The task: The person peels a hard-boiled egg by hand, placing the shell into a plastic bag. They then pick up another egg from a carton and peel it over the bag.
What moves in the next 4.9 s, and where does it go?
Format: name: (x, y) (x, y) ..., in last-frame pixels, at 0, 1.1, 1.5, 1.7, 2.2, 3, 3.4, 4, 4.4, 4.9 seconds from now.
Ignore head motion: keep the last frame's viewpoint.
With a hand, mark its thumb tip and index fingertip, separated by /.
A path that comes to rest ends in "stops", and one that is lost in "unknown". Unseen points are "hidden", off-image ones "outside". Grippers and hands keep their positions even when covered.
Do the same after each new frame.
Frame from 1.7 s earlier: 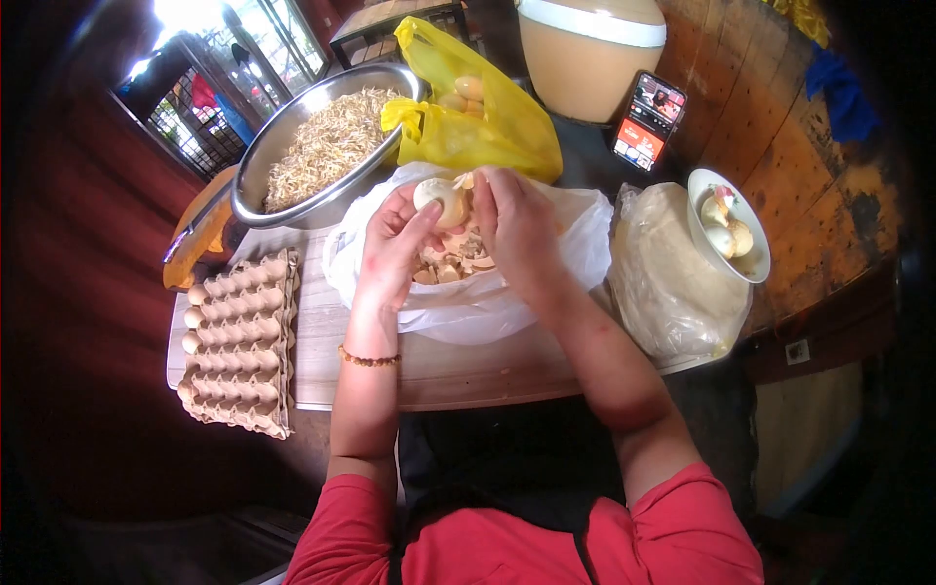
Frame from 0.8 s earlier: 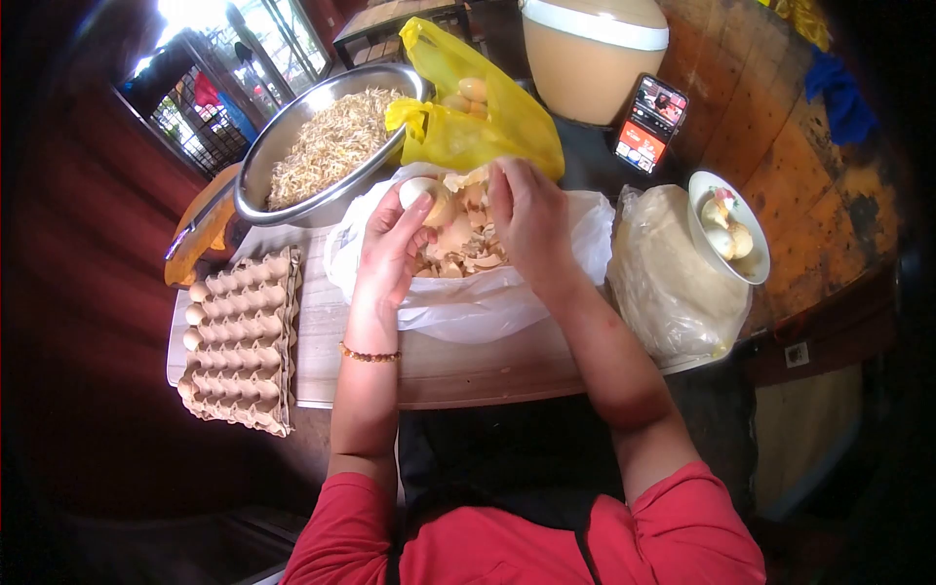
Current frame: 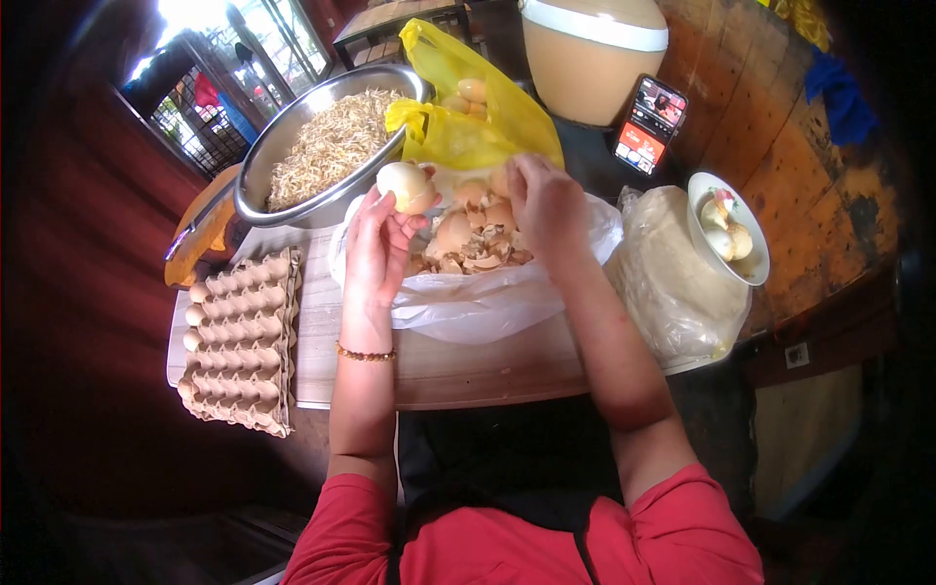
peeled hard-boiled egg: (405, 187) (444, 199) (444, 203) (440, 209) (443, 217) (444, 220) (448, 224) (448, 215) stops
left hand: (390, 189)/(405, 166) (452, 206)/(441, 169) (453, 209)/(443, 173) (449, 214)/(442, 178) (452, 217)/(449, 192) (459, 230)/(442, 189) (462, 235)/(445, 189) (462, 234)/(426, 162) (457, 226)/(408, 155) (452, 221)/(418, 170)
right hand: (513, 163)/(515, 157) (465, 191)/(462, 165) (468, 189)/(467, 172) (462, 199)/(457, 174) (466, 203)/(467, 192) (458, 209)/(460, 197) (468, 211)/(476, 206) (484, 188)/(491, 180) (462, 202)/(458, 186) (469, 199)/(467, 186)

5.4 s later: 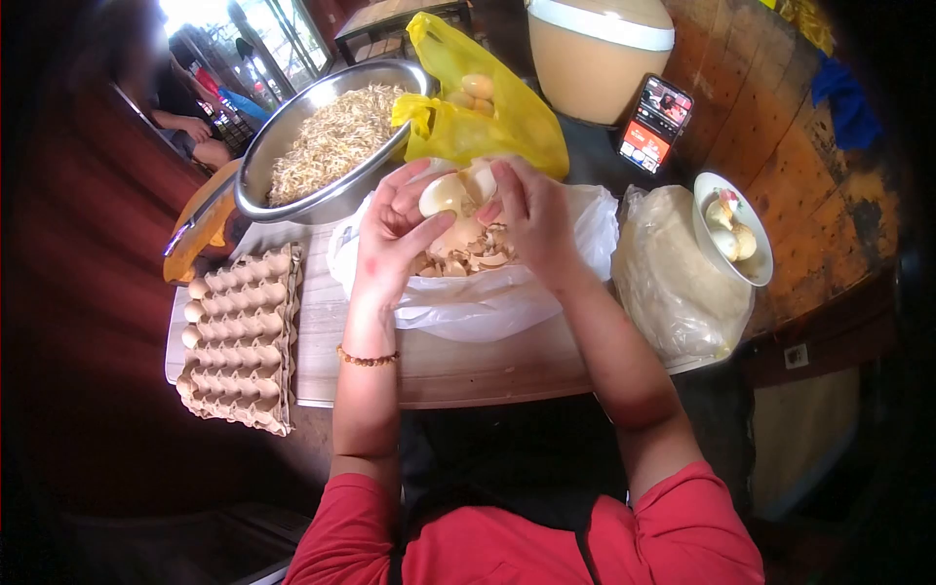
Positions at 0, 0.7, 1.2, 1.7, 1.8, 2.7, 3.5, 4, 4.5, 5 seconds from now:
peeled hard-boiled egg: (448, 197) (402, 197) (438, 71) (472, 96) stops
left hand: (450, 213)/(424, 160) (368, 192)/(417, 177) (457, 74)/(439, 51) (448, 56)/(427, 17) (432, 78)/(432, 44) (443, 245)/(428, 216) (397, 318)/(395, 280) (484, 382)/(521, 382) (489, 381)/(527, 379) (479, 388)/(507, 387)
right hand: (491, 167)/(484, 173) (489, 180)/(483, 191) (468, 204)/(474, 193) (486, 196)/(493, 188) (492, 206)/(498, 200) (528, 225)/(537, 213) (594, 236)/(600, 227) (505, 411)/(511, 359) (532, 414)/(545, 369) (486, 433)/(483, 388)

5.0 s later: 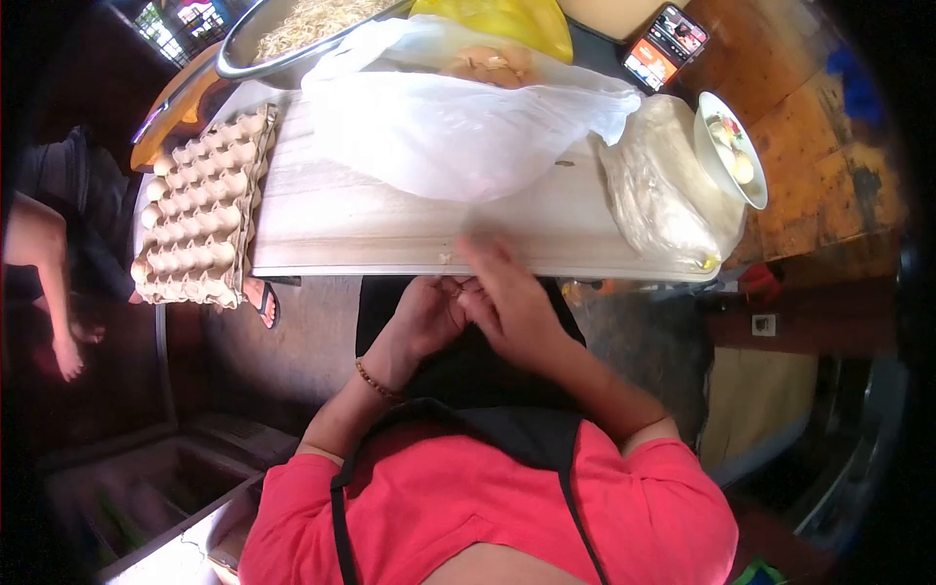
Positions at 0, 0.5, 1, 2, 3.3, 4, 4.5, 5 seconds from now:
brown-shelled hard-boiled egg: hidden hidden hidden hidden (408, 30) (458, 53) (446, 57) (440, 56)
left hand: (452, 257)/(483, 259) (440, 267)/(465, 267) (442, 270)/(470, 271) outside (422, 42)/(423, 7) (437, 26)/(459, 48) (427, 30)/(447, 52) (416, 28)/(436, 45)
right hand: (459, 301)/(461, 247) (446, 301)/(429, 265) (433, 321)/(425, 286) (575, 160)/(565, 134) (465, 151)/(451, 147) (458, 71)/(449, 16) (450, 63)/(441, 9) (478, 52)/(466, 26)

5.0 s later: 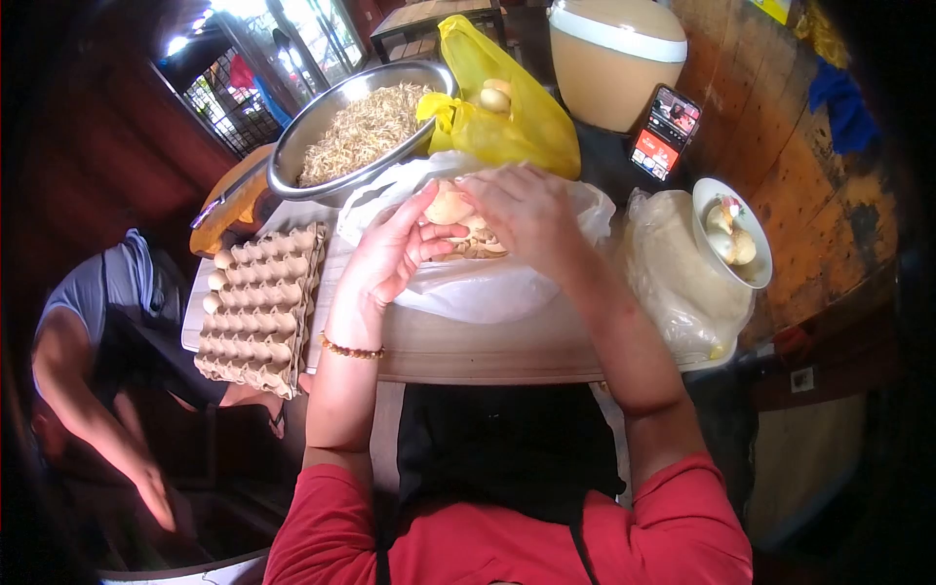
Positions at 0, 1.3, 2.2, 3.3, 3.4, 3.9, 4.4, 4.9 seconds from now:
brown-shelled hard-boiled egg: (449, 205) (462, 199) (460, 189) (464, 189) (464, 189) (453, 188) (461, 190) (461, 194)
left hand: (426, 181)/(448, 189) (450, 190)/(460, 183) (470, 205)/(451, 174) (476, 207)/(450, 171) (474, 205)/(450, 171) (439, 196)/(438, 172) (468, 200)/(466, 179) (471, 205)/(468, 185)
right hand: (479, 199)/(465, 178) (489, 175)/(490, 170) (485, 169)/(484, 164) (489, 166)/(493, 166) (491, 166)/(495, 165) (507, 157)/(508, 156) (477, 173)/(471, 158) (482, 175)/(472, 166)

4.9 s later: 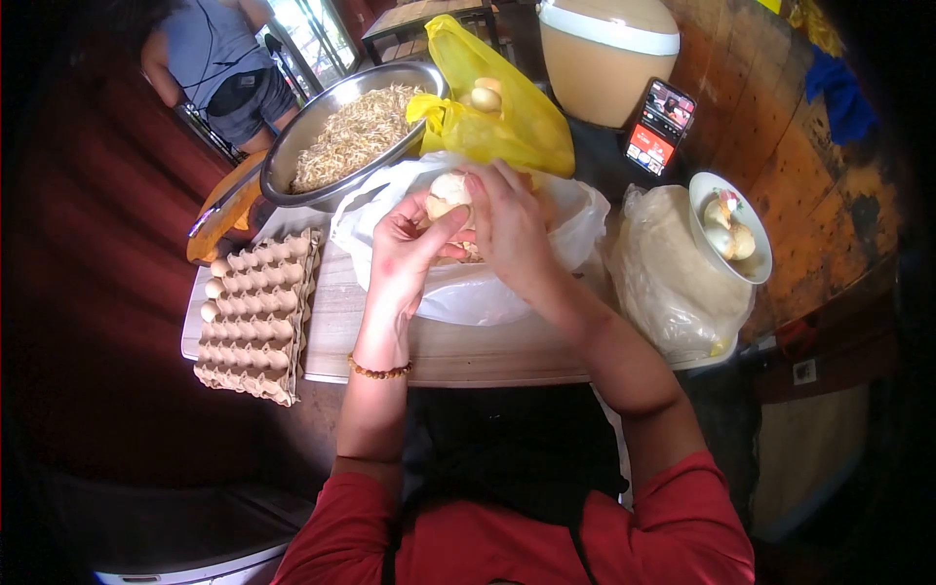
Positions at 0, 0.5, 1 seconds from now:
right hand: (471, 178)/(461, 169) (479, 169)/(473, 167) (505, 152)/(506, 151)

